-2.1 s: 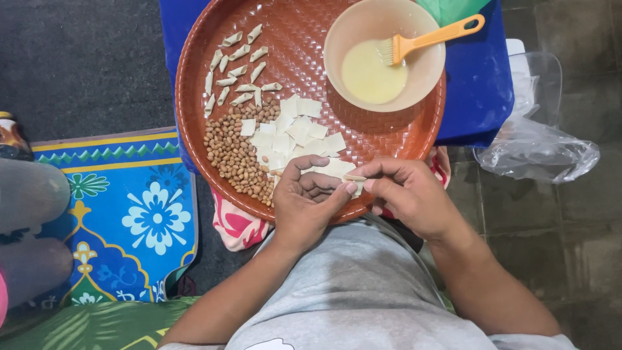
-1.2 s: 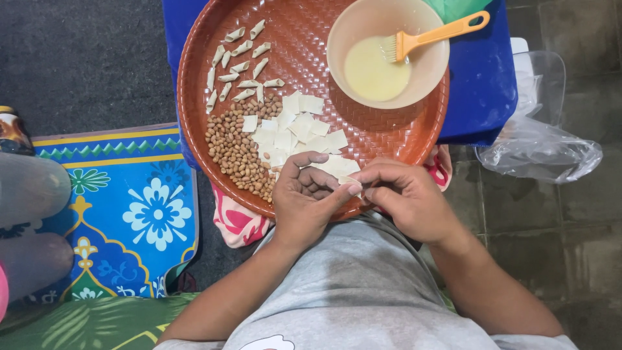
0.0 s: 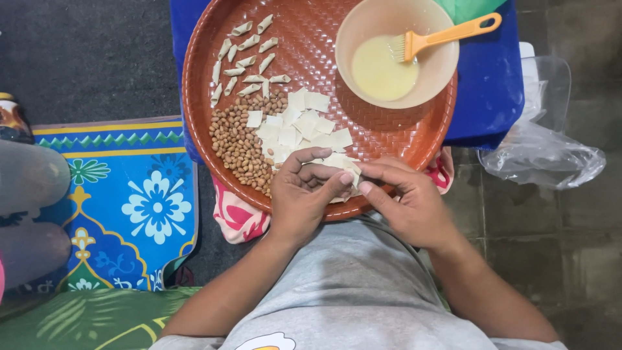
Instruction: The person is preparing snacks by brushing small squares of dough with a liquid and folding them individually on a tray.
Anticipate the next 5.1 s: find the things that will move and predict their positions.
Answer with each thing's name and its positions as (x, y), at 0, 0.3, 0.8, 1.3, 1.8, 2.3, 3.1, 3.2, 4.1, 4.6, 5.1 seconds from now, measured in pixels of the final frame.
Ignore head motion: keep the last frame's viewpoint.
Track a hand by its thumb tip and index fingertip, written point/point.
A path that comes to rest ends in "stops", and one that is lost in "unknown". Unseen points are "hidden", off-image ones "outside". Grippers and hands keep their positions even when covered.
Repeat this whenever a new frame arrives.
small dough square: (353, 175) (349, 174) (350, 169) (353, 167) (353, 174) (355, 176) (356, 174) (357, 175) (352, 159) (352, 160) (346, 165)
left hand: (349, 176)/(330, 154) (350, 178)/(324, 157) (352, 176)/(330, 157) (350, 175)/(333, 158) (347, 178)/(333, 157) (345, 181)/(336, 158) (345, 179)/(338, 159) (346, 182)/(340, 160) (341, 172)/(336, 156) (342, 169)/(342, 154) (337, 163)/(338, 161)
right hand: (363, 188)/(354, 171) (356, 189)/(345, 169) (357, 180)/(353, 172) (358, 171)/(356, 170) (364, 170)/(361, 171) (367, 170)/(365, 169) (370, 170)/(369, 167) (369, 170)/(368, 166) (348, 179)/(351, 167) (345, 179)/(348, 174) (349, 186)/(351, 179)

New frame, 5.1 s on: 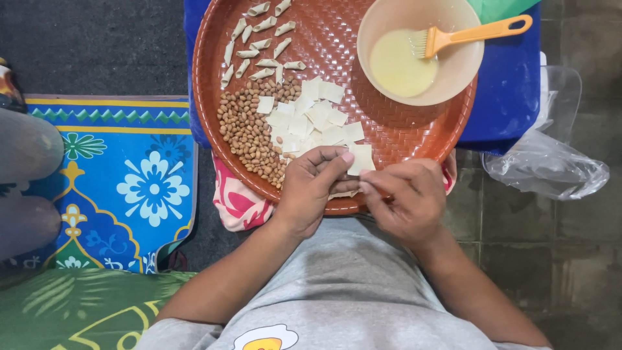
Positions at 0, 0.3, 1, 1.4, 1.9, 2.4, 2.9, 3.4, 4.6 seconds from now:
small dough square: (361, 159) (362, 159) (363, 160) (365, 163) (363, 164) (360, 165) (364, 165) (367, 169) (363, 176)
left hand: (351, 157)/(350, 155) (354, 160)/(353, 154) (360, 171)/(355, 155) (370, 185)/(359, 157) (372, 182)/(358, 148) (364, 179)/(354, 154) (364, 179)/(357, 151) (352, 182)/(366, 147) (360, 201)/(371, 145)
right hand: (363, 181)/(365, 175) (376, 174)/(376, 168) (370, 177)/(372, 172) (377, 176)/(377, 172) (377, 176)/(379, 171) (376, 179)/(380, 163) (374, 180)/(377, 166) (373, 182)/(371, 179) (368, 185)/(367, 182)

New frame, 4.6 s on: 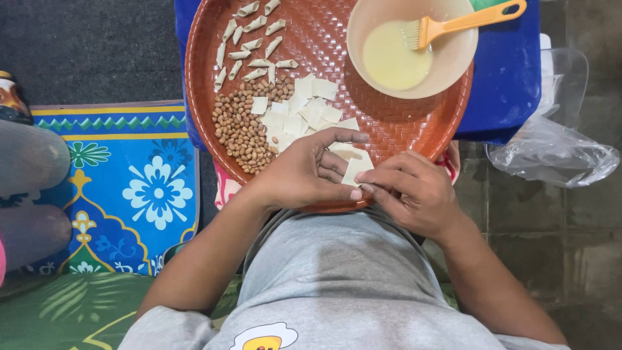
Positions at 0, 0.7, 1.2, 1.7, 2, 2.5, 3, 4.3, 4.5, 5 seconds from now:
small dough square: (358, 172) (362, 172) (359, 176) (359, 179) (359, 179) (357, 184) (360, 181) (368, 169) (368, 169) (357, 154)
left hand: (355, 198)/(365, 141) (355, 181)/(368, 141) (352, 184)/(366, 144) (351, 183)/(368, 143) (348, 184)/(365, 144) (354, 194)/(366, 144) (353, 181)/(367, 145) (371, 190)/(373, 162) (376, 185)/(374, 162) (360, 161)/(360, 166)
right hand: (362, 181)/(361, 178) (372, 184)/(377, 157) (361, 187)/(360, 159) (355, 189)/(357, 161) (354, 192)/(355, 164) (354, 195)/(353, 169) (355, 190)/(357, 168) (378, 157)/(370, 143) (379, 154)/(371, 142) (368, 160)/(366, 145)

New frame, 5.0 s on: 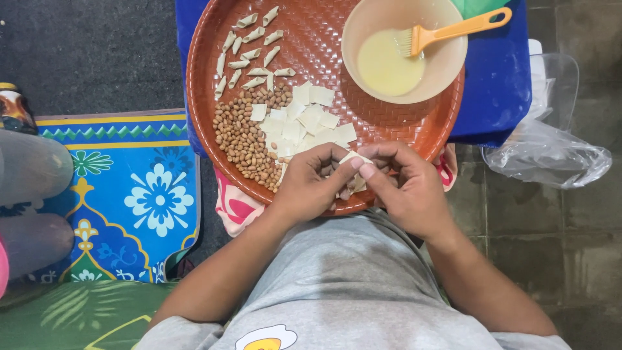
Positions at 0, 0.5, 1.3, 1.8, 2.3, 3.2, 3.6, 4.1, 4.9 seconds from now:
small dough square: (355, 157) (359, 147) (367, 139) (363, 153) (367, 148) (426, 111) (424, 112) (411, 116) (411, 116)
left hand: (358, 164)/(358, 169) (360, 152)/(357, 144) (370, 147)/(359, 140) (370, 163)/(359, 144) (373, 164)/(364, 152) (353, 154)/(348, 142) (362, 154)/(358, 143) (391, 160)/(390, 149) (265, 147)/(270, 137)
right hand: (365, 163)/(362, 148) (373, 151)/(370, 147) (376, 144)/(377, 134) (374, 149)/(377, 137) (379, 143)/(379, 144) (438, 105)/(440, 102) (437, 117)/(439, 104) (449, 119)/(444, 115) (351, 157)/(369, 166)

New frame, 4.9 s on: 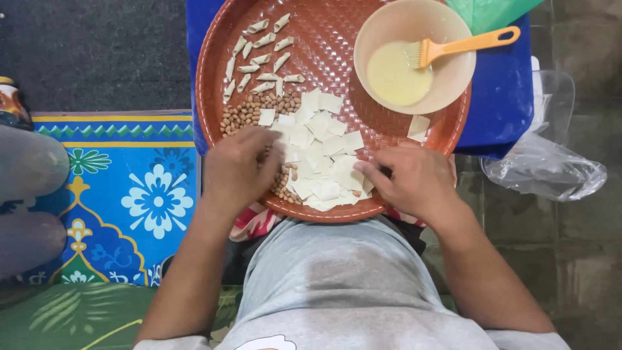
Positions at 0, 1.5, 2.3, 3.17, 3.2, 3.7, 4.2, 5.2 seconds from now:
small dough square: (348, 172) (363, 144) (368, 143) (364, 157) (364, 157) (279, 122) (309, 133) (343, 136)
orange pastry brush: (459, 46) (459, 46) (459, 46) (459, 46) (459, 46) (459, 46) (453, 50) (459, 60)
left hand: (276, 152)/(282, 143) (332, 130)/(358, 123) (356, 150)/(353, 140) (357, 163)/(353, 148) (357, 163)/(354, 147) (268, 123)/(275, 116) (300, 131)/(303, 129) (338, 137)/(340, 131)
right hand: (362, 166)/(378, 175) (379, 151)/(379, 145) (378, 156)/(379, 154) (368, 158)/(371, 149) (367, 158)/(370, 149) (430, 114)/(427, 116) (482, 39)/(486, 41) (482, 53)/(480, 45)

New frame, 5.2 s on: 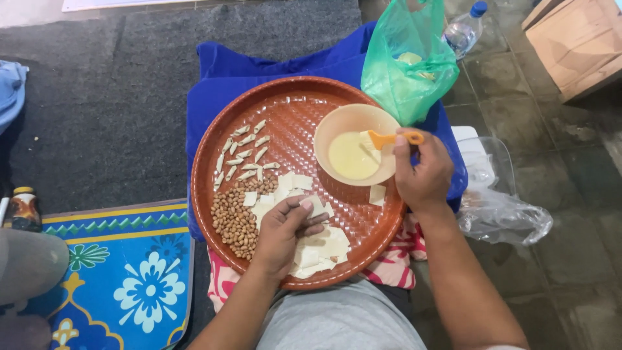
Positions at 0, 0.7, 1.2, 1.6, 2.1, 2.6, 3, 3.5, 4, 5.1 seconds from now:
small dough square: (313, 205) (318, 193) (326, 180) (332, 157) (339, 161) (344, 171) (348, 168) (351, 167) (349, 169) (355, 168)
orange pastry brush: (391, 140) (402, 159) (403, 159) (398, 158) (387, 158) (413, 161) (410, 159) (408, 158) (407, 154) (395, 161)
left hand: (308, 206)/(311, 201) (315, 203)/(315, 186) (321, 188)/(322, 170) (324, 165)/(327, 149) (329, 168)/(332, 154) (331, 174)/(339, 162) (328, 167)/(344, 158) (329, 169)/(345, 157) (314, 170)/(343, 160) (318, 165)/(352, 158)
right hand: (401, 135)/(399, 130) (418, 168)/(413, 158) (424, 174)/(416, 157) (420, 174)/(414, 156) (405, 169)/(399, 158) (439, 178)/(432, 159) (435, 175)/(426, 158) (429, 167)/(418, 153) (435, 163)/(424, 149) (429, 168)/(417, 154)

